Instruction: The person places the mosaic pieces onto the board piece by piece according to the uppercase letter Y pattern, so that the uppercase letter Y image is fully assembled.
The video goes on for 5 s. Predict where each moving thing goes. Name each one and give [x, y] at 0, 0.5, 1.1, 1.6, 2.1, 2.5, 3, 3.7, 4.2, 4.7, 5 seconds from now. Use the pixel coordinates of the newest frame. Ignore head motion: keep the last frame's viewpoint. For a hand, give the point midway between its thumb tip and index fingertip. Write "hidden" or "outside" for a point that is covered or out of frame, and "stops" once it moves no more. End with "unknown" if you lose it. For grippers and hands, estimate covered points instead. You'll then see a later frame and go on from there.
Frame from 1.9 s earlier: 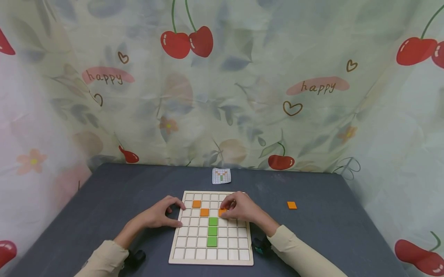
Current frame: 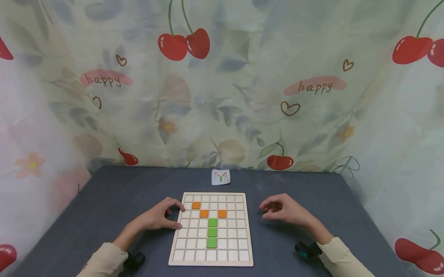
orange square mosaic tile: [291, 205] [291, 205] [291, 205] [291, 205] [291, 205] [291, 205] [291, 205] [292, 203] [284, 202] [274, 206] [270, 208]
right hand: [260, 210] [275, 207] [289, 200] [289, 200] [288, 201] [288, 202] [288, 203] [288, 201] [281, 201] [271, 204] [267, 206]

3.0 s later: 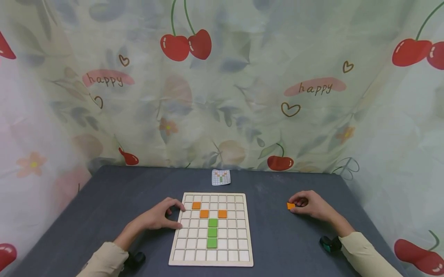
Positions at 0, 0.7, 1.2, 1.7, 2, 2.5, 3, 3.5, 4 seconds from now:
orange square mosaic tile: [291, 205] [292, 203] [283, 203] [274, 206] [270, 209] [263, 209] [256, 209] [247, 208] [240, 204]
right hand: [288, 204] [288, 202] [281, 201] [271, 204] [267, 207] [260, 208] [253, 207] [244, 206] [237, 203]

